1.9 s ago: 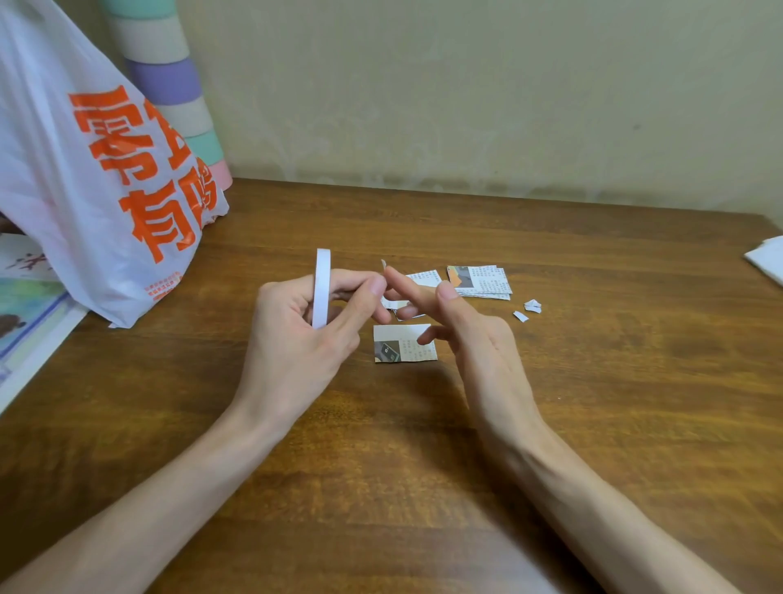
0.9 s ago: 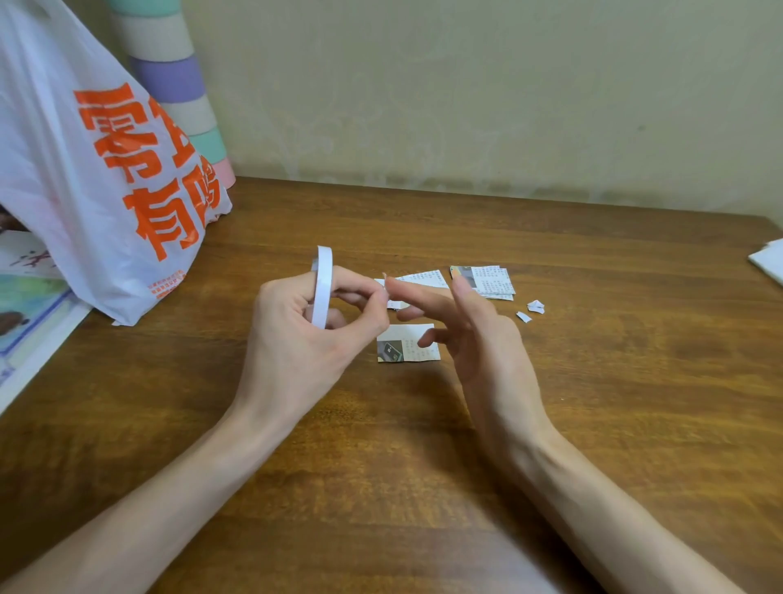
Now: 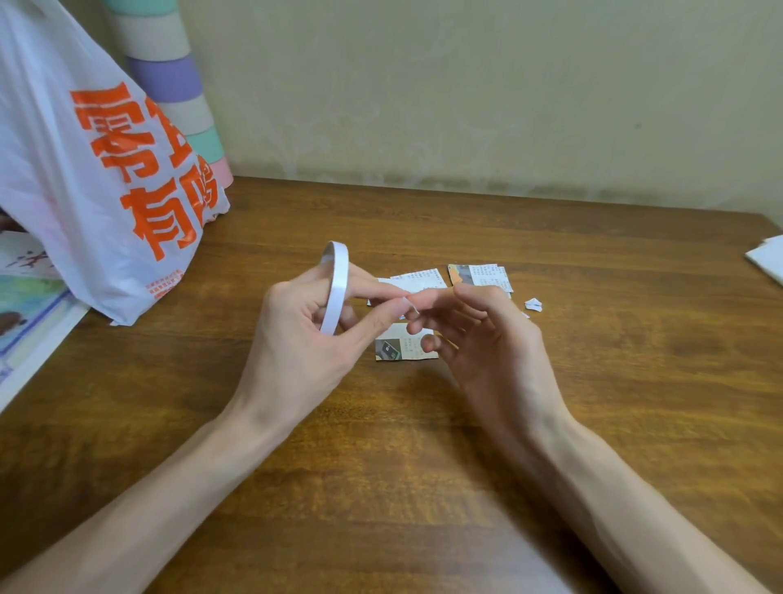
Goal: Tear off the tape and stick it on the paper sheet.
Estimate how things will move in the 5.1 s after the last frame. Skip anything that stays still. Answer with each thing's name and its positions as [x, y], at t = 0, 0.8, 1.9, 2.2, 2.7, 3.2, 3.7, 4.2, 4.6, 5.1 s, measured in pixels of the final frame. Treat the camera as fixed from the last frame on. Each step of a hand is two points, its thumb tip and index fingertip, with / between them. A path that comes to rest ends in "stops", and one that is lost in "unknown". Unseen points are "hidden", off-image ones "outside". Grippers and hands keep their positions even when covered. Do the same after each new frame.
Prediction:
white tape roll: [334, 288] [354, 291] [370, 304] [379, 308] stops
small piece of tape: [409, 306] [420, 270] [434, 282] [442, 279] stops
left hand: [398, 306]/[398, 298] [388, 270]/[409, 302] [393, 282]/[404, 350] [405, 287]/[427, 343] [400, 292]/[427, 312] [404, 294]/[423, 326] [402, 289]/[405, 354] [400, 290]/[423, 342] [400, 289]/[411, 350] [406, 295]/[434, 282]
right hand: [457, 290]/[409, 309] [435, 274]/[448, 290] [440, 298]/[437, 303] [444, 290]/[441, 301] [449, 286]/[444, 295] [450, 292]/[446, 301] stops

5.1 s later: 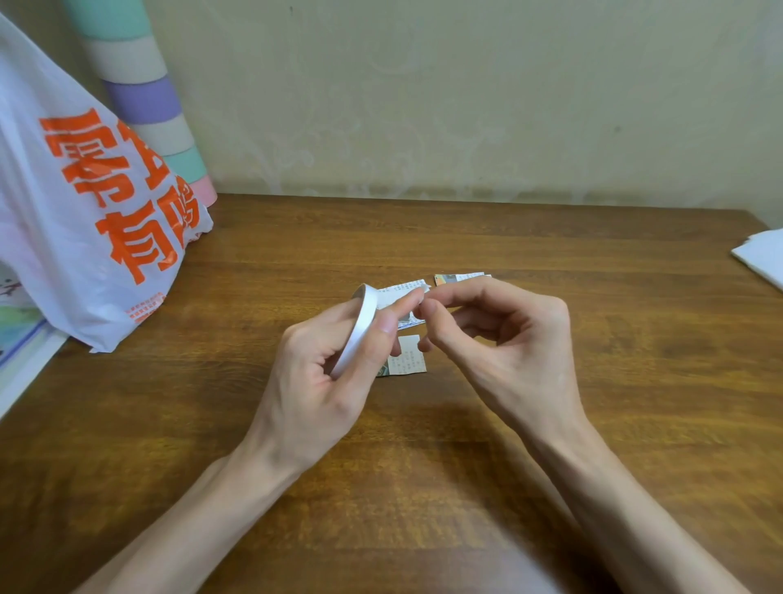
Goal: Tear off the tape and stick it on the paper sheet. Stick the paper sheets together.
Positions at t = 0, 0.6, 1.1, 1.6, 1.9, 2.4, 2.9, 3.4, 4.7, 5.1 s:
white tape roll: [354, 329] [342, 322] [341, 318] [337, 319] [334, 320] [339, 323] [338, 326] [339, 328] [307, 305] [319, 319]
small piece of tape: [426, 290] [417, 298] [414, 295] [404, 303] [402, 304] [397, 310] [403, 310] [404, 310] [414, 329] [401, 348]
white tape backing scrap: hidden [427, 304] [424, 294] [517, 315] [520, 317] hidden hidden hidden hidden hidden
left hand: [385, 313]/[415, 297] [365, 295]/[416, 301] [368, 299]/[413, 308] [374, 305]/[391, 328] [371, 305]/[394, 323] [378, 308]/[398, 319] [371, 311]/[404, 317] [372, 310]/[403, 314] [356, 322]/[354, 320] [379, 365]/[368, 346]
right hand: [428, 310]/[426, 311] [432, 313]/[439, 323] [431, 302]/[431, 306] [536, 308]/[518, 313] [556, 296]/[540, 287] [417, 334]/[399, 317] [422, 325]/[414, 303] [422, 322]/[416, 314] [431, 313]/[416, 341] [409, 325]/[402, 357]

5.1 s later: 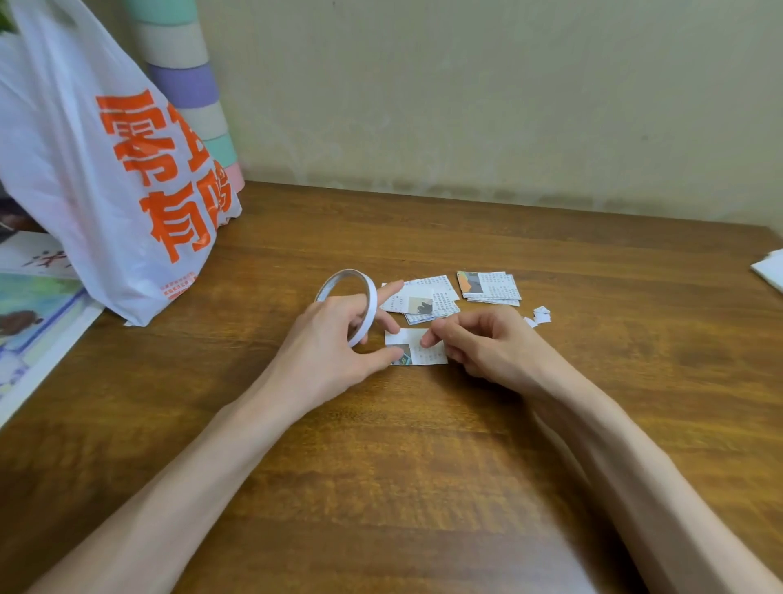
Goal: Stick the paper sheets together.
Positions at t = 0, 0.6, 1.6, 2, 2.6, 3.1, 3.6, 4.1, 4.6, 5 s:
white tape roll: [347, 306] [352, 309] [358, 309] [358, 311] [346, 301] [345, 307] [330, 299] [325, 299] [321, 298] [317, 290]
newspaper piece with orange picture: [431, 304] [431, 304] [431, 304] [431, 304] [431, 304] [431, 304] [431, 304] [429, 299] [424, 297] [408, 292]
left hand: [403, 354]/[394, 336] [401, 357]/[400, 339] [402, 355]/[418, 334] [403, 356]/[415, 335] [403, 337]/[402, 301] [417, 352]/[401, 327] [394, 324]/[384, 315] [387, 320]/[378, 308] [386, 322]/[375, 306] [380, 291]/[367, 289]
right hand: [433, 318]/[425, 349] [430, 327]/[424, 355] [439, 327]/[429, 354] [418, 336]/[438, 346] [425, 341]/[438, 343] [442, 309]/[446, 317] [430, 313]/[436, 305] [430, 304]/[434, 285] [412, 304]/[419, 301] [417, 292]/[420, 289]

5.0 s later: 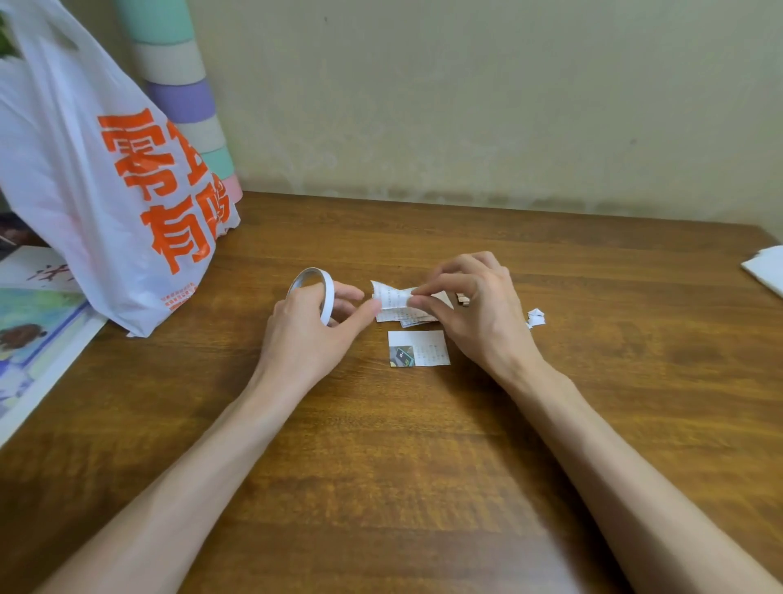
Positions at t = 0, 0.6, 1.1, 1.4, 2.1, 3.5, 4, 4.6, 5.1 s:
white tape roll: [314, 298] [322, 293] [341, 302] [354, 308] [332, 301] [350, 315] stops
newspaper piece with orange picture: [404, 298] [410, 298] [412, 322] [416, 331] [422, 344] [419, 347] [415, 346] [412, 354] [410, 338]
left hand: [377, 298]/[364, 296] [370, 285]/[382, 276] [400, 310]/[383, 330] [400, 316]/[391, 333] [368, 312]/[376, 298] [403, 347]/[405, 319] [411, 350]/[404, 310] [413, 344]/[399, 327] [409, 326]/[405, 324]
right hand: [413, 297]/[415, 295] [438, 299]/[436, 296] [433, 306]/[435, 320] [428, 317]/[448, 332] [437, 322]/[439, 321] [429, 327]/[433, 324] [398, 331]/[442, 312] [434, 335]/[440, 330] [424, 332]/[435, 340]

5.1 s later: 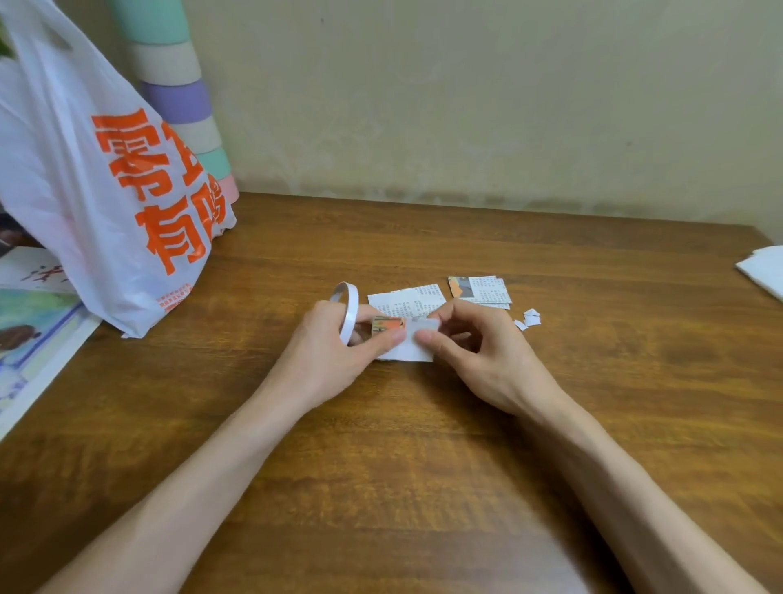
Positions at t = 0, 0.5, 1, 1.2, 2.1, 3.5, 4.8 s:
white tape roll: [346, 312] [358, 308] [369, 318] [366, 317] [352, 307] [354, 309] [390, 298]
newspaper piece with dark photo: [405, 339] [411, 327] [420, 330] [419, 324] [404, 316] [410, 320] hidden
newspaper piece with orange picture: [405, 338] [410, 326] [420, 329] [418, 323] [403, 315] [408, 319] hidden
left hand: [404, 327]/[401, 325] [401, 309]/[375, 350] [398, 312]/[402, 351] [402, 310]/[397, 345] [400, 309]/[399, 319] [399, 305]/[398, 313] [393, 303]/[406, 322]
right hand: [420, 333]/[430, 341] [420, 306]/[420, 341] [415, 309]/[440, 344] [434, 295]/[435, 333] [422, 305]/[417, 315] [419, 310]/[412, 322] [442, 273]/[439, 264]

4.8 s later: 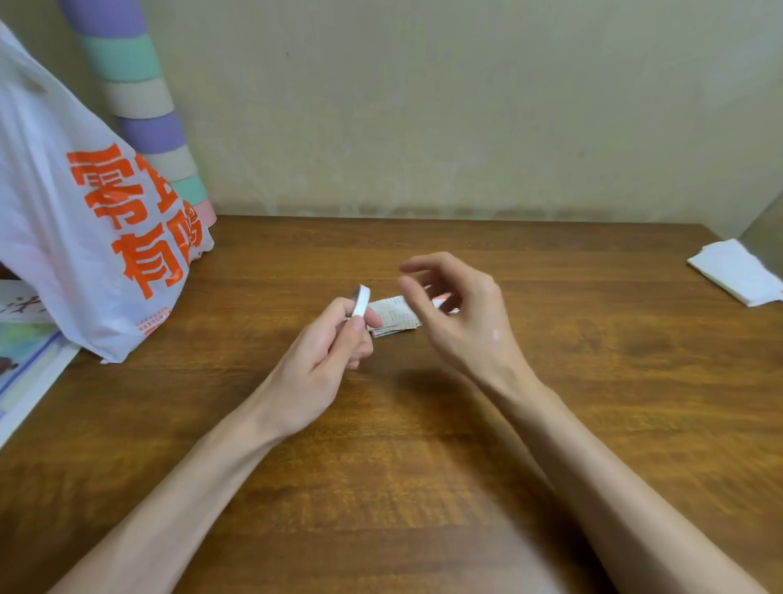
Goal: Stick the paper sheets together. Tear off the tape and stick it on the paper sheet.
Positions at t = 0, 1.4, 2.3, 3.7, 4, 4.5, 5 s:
white tape roll: [360, 309] [349, 307] [349, 313] [359, 354] [342, 340] [291, 314] [292, 313]
small piece of tape: hidden hidden [369, 308] [372, 297] [381, 305] [356, 292] [354, 295]
left hand: [362, 314]/[377, 330] [361, 314]/[364, 344] [359, 320]/[372, 338] [380, 347]/[407, 385] [387, 332]/[405, 380] [354, 304]/[358, 301] [352, 306]/[358, 302]
right hand: [408, 283]/[405, 275] [386, 320]/[378, 307] [376, 323]/[373, 299] [379, 326]/[377, 304] [394, 309]/[384, 309] [412, 288]/[362, 297] [412, 290]/[359, 302]

